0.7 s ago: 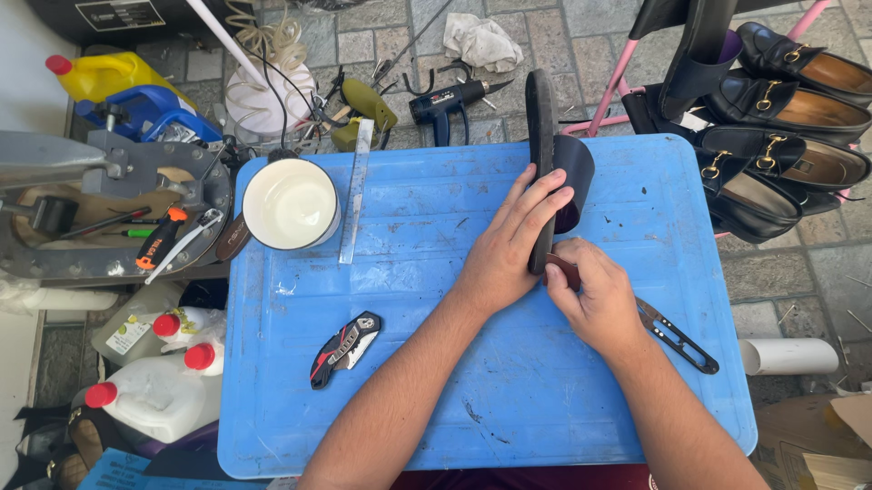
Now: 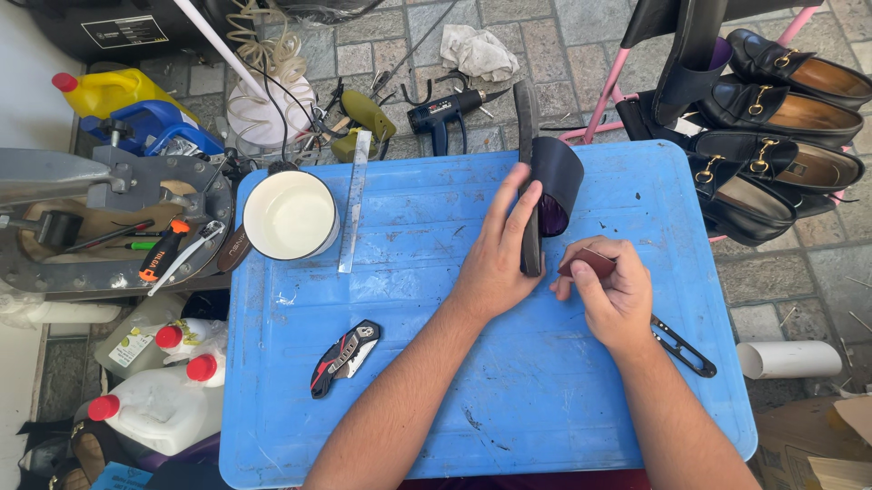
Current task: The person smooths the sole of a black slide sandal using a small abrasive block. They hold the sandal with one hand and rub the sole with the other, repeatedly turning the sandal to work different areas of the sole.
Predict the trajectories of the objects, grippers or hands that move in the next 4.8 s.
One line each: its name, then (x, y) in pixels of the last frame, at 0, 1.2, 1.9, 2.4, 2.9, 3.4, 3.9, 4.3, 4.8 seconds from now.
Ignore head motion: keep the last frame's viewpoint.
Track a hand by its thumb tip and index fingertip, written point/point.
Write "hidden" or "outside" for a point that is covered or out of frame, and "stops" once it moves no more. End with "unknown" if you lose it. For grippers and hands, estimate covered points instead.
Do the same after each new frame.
black slide sandal: (542, 181) (558, 179) (556, 180) (559, 176) (558, 175) (556, 175) (558, 175) (556, 175) (543, 174)
small reddish-brown abrasive block: (587, 264) (574, 267) (575, 251) (576, 254) (565, 267) (563, 272) (564, 270) (562, 273) (574, 261)
left hand: (547, 255)/(537, 181) (550, 257)/(570, 195) (549, 258)/(569, 197) (548, 257)/(568, 196) (551, 255)/(562, 193) (548, 255)/(562, 193) (548, 255)/(559, 187) (549, 255)/(550, 185) (545, 246)/(526, 175)
right hand: (580, 265)/(585, 257) (560, 271)/(559, 264) (561, 252)/(562, 244) (558, 253)/(560, 242) (550, 267)/(552, 258) (548, 274)/(551, 264) (550, 267)/(554, 259) (546, 271)/(550, 263) (562, 259)/(561, 259)

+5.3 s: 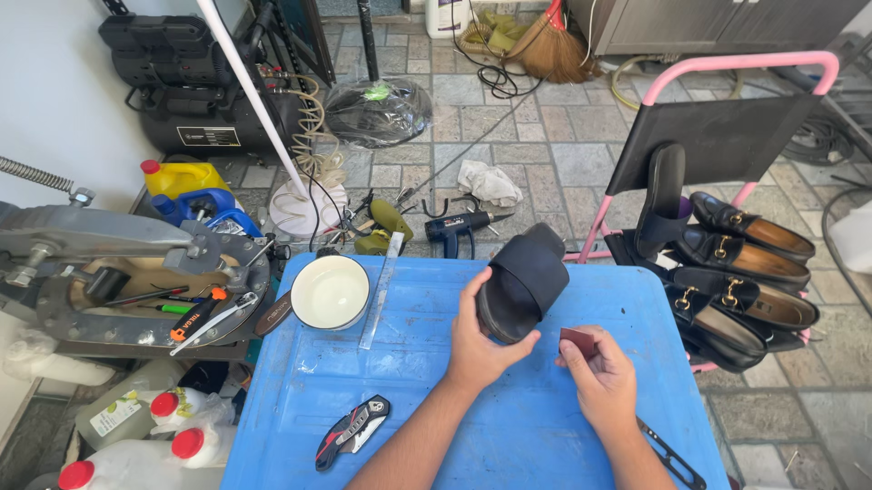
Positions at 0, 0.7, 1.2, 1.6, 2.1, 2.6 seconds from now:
black slide sandal: (523, 283) (530, 280) (539, 283) (539, 283) (547, 282) (546, 279)
small reddish-brown abrasive block: (578, 342) (571, 341) (554, 350) (553, 355) (540, 348) (538, 346)
left hand: (537, 336)/(490, 270) (544, 335)/(494, 263) (557, 348)/(499, 272) (557, 344)/(498, 273) stops
right hand: (566, 346)/(566, 335) (561, 349)/(568, 330) (543, 354)/(552, 345) (545, 359)/(553, 350) (534, 347)/(539, 339) (530, 343)/(536, 336)

